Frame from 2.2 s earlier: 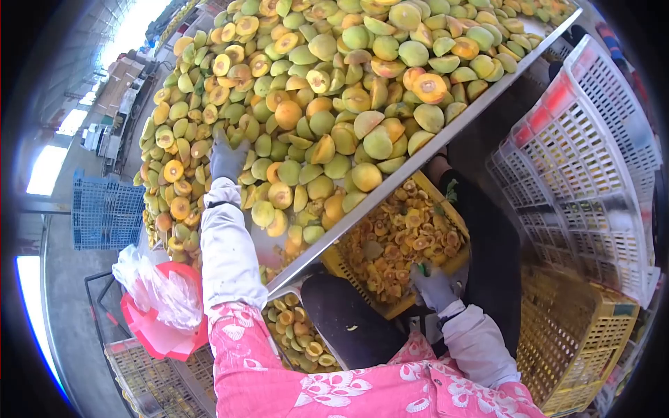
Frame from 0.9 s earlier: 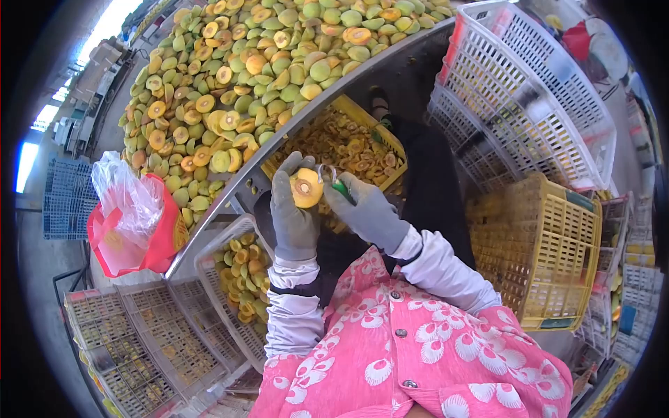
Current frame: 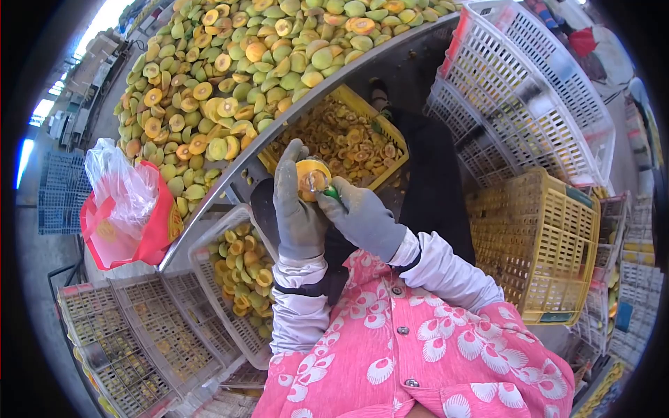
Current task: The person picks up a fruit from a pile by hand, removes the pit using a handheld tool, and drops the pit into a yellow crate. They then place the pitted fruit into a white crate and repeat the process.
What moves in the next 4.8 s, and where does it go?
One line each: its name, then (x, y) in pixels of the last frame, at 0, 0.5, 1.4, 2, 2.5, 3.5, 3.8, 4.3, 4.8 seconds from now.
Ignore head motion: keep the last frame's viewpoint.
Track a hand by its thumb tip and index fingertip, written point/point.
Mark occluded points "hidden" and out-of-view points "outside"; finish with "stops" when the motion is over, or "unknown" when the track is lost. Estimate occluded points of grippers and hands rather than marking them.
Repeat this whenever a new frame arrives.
green-handled pitting tool: (327, 190) (330, 194) (336, 184) (335, 162) (351, 170) (317, 179) (320, 188) (331, 193) (335, 181)
yellow-orange peach half: (311, 179) (320, 178) (332, 170) (305, 177) hidden hidden hidden hidden hidden
yellow-green peach half: (217, 148) (217, 148) (217, 148) (217, 148) (219, 150) (299, 164) (305, 170) (316, 171) (322, 162)
peach pit: (313, 182) (320, 182) (330, 174) (323, 153) hidden hidden hidden hidden hidden
left hand: (285, 170)/(297, 150) (292, 161)/(319, 152) (315, 148)/(338, 148) (280, 164)/(285, 159) (221, 143)/(205, 149) (267, 147)/(304, 139) (281, 144)/(313, 147) (302, 144)/(326, 152) (314, 129)/(340, 144)
right hand: (322, 198)/(331, 196) (321, 197)/(323, 192) (333, 178)/(345, 204) (337, 165)/(346, 161) (344, 170)/(353, 173) (311, 186)/(320, 181) (313, 194)/(318, 210) (323, 189)/(333, 227) (332, 174)/(345, 205)

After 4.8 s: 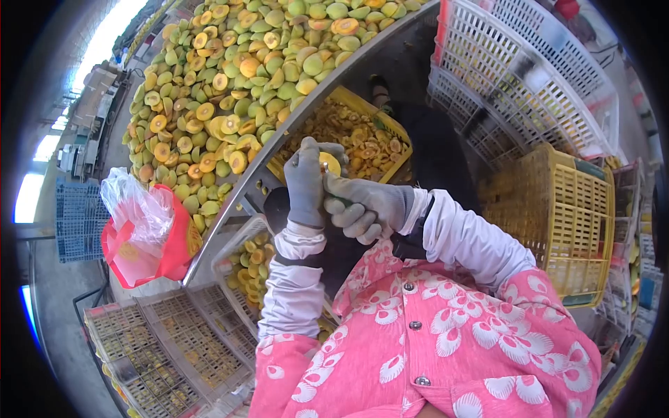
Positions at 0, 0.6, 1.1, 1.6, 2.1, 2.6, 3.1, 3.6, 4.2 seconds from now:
green-handled pitting tool: (332, 183) (334, 150) (344, 149) (346, 165) (311, 169) (307, 201) (309, 201) (308, 194) (318, 183)
yellow-green peach half: (328, 165) (303, 160) hidden hidden hidden hidden hidden hidden hidden
yellow peach half: (238, 161) (238, 161) (238, 161) (240, 153) (280, 174) (285, 192) (297, 185) (303, 183) (319, 169)
peach pit: hidden hidden hidden hidden hidden (290, 194) (298, 187) (305, 185) (318, 172)
left hand: (307, 136)/(335, 147) (300, 152)/(299, 145) (231, 224)/(224, 225) (245, 148)/(231, 152) (270, 174)/(274, 153) (247, 189)/(274, 166) (270, 156)/(309, 164) (277, 151)/(318, 162) (293, 147)/(329, 151)
right hand: (329, 177)/(344, 206) (328, 158)/(337, 157) (338, 154)/(345, 158) (342, 170)/(344, 169) (297, 174)/(308, 179) (300, 211)/(315, 202) (298, 207)/(313, 234) (307, 197)/(321, 225) (315, 187)/(335, 206)

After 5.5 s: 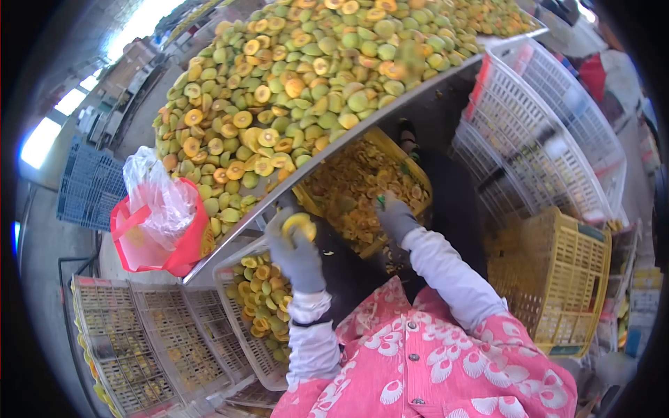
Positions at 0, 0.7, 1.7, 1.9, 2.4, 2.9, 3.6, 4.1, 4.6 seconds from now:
green-handled pitting tool: (380, 201) (380, 212) (365, 230) (360, 228) (352, 234) (347, 227) (351, 226) (360, 200) (370, 211)
left hand: (293, 228)/(285, 216) (268, 174)/(262, 167) (317, 201)/(343, 191) (310, 203)/(346, 194) (303, 212)/(343, 201) (307, 201)/(341, 193) (324, 199)/(358, 197) (302, 193)/(338, 193) (242, 243)/(239, 241)
right hand: (372, 203)/(381, 200) (371, 217)/(378, 215) (358, 234)/(362, 223) (354, 234)/(359, 219) (348, 238)/(354, 221) (341, 235)/(345, 236) (352, 229)/(365, 258) (359, 210)/(368, 206) (364, 216)/(372, 214)

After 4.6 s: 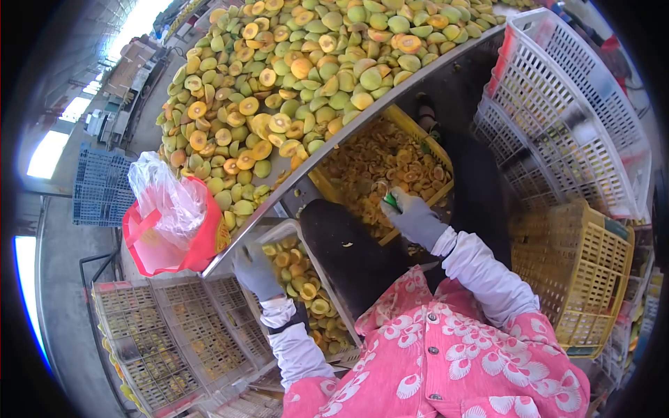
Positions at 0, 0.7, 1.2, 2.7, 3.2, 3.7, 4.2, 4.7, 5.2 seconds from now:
green-handled pitting tool: (389, 199) (352, 193) (358, 216) (377, 179) (394, 185) (372, 184) (357, 203) (363, 216) (371, 211)
yellow-orange peach half: (290, 148) (310, 170) (340, 199) (359, 185) hidden hidden hidden hidden hidden
yellow-green peach half: (262, 168) (262, 168) (262, 168) (262, 168) (262, 168) (281, 158) (339, 193) (354, 202) (369, 197)
peach pit: hidden (310, 170) (345, 206) (370, 170) hidden hidden hidden hidden hidden
peach pit: hidden hidden hidden hidden hidden hidden (341, 193) (354, 202) (366, 200)
left hand: (256, 238)/(254, 236) (316, 168)/(314, 158) (307, 192)/(341, 176) (340, 174)/(350, 175) (257, 191)/(251, 189) (281, 158)/(281, 156) (313, 186)/(341, 171) (321, 188)/(353, 183) (349, 175)/(380, 189)
right hand: (383, 205)/(392, 202) (348, 203)/(358, 202) (349, 227)/(353, 220) (380, 183)/(390, 178) (386, 186)/(395, 182) (369, 190)/(372, 192) (349, 211)/(358, 214) (355, 220)/(352, 230) (376, 208)/(386, 247)

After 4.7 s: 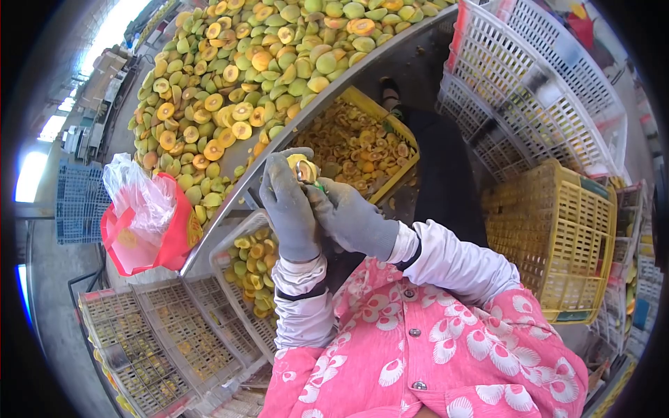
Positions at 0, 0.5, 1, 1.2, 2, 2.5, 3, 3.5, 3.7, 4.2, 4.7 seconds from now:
green-handled pitting tool: (315, 184) (320, 177) (341, 155) (337, 156) (301, 168) (361, 163) (340, 155) (322, 190) (319, 199) (311, 203) (333, 170)
yellow-green peach half: (302, 169) (319, 166) (309, 153) (315, 155) (260, 184) hidden hidden hidden hidden hidden hidden
yellow-orange peach half: (241, 131) (241, 131) (241, 131) (241, 131) (241, 131) (264, 136) (299, 146) (298, 183) (300, 190) (307, 189) (307, 178)
peach pit: (303, 170) (317, 169) (341, 142) (332, 146) hidden hidden hidden hidden hidden hidden hidden
peach pit: hidden hidden hidden hidden hidden hidden hidden (300, 186) (302, 194) (305, 193) (328, 156)
left hand: (269, 158)/(301, 153) (297, 146)/(331, 158) (289, 150)/(310, 138) (295, 151)/(305, 135) (241, 185)/(241, 184) (247, 135)/(234, 121) (301, 158)/(300, 136) (273, 170)/(297, 157) (264, 178)/(297, 162) (283, 161)/(314, 166) (281, 161)/(307, 159)
right hand: (304, 187)/(306, 201) (325, 174)/(339, 212) (337, 153)/(334, 179) (333, 156)/(332, 173) (307, 169)/(313, 163) (352, 164)/(358, 167) (335, 142)/(327, 156) (318, 195)/(330, 191) (314, 210)/(326, 202) (308, 210)/(319, 232) (326, 178)/(334, 184)

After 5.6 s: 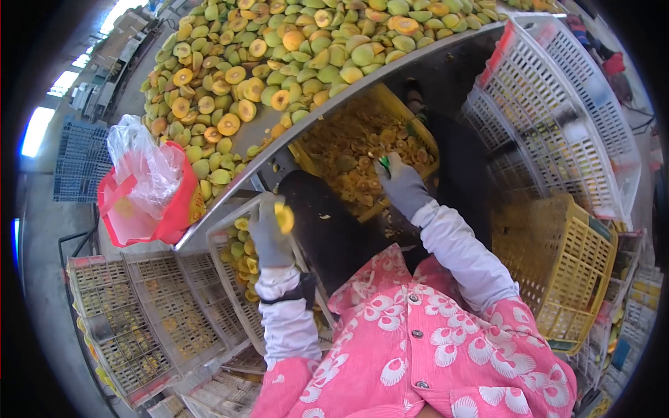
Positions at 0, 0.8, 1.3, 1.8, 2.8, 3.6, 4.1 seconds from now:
green-handled pitting tool: (384, 162) (363, 163) (353, 166) (351, 193) (361, 195) hidden hidden
orange peach half: (228, 124) (217, 131) (339, 168) (334, 180) (350, 166) (396, 161) (391, 155)
left hand: (277, 205)/(273, 200) (237, 135)/(233, 133) (335, 161)/(343, 141) (306, 164)/(326, 153) (331, 144)/(355, 165) (395, 127)/(408, 156) (380, 122)/(384, 151)
right hand: (378, 166)/(389, 165) (358, 169)/(365, 167) (347, 175)/(350, 164) (347, 200)/(361, 188) (351, 199)/(359, 199) (371, 180)/(373, 204) (383, 169)/(384, 193)

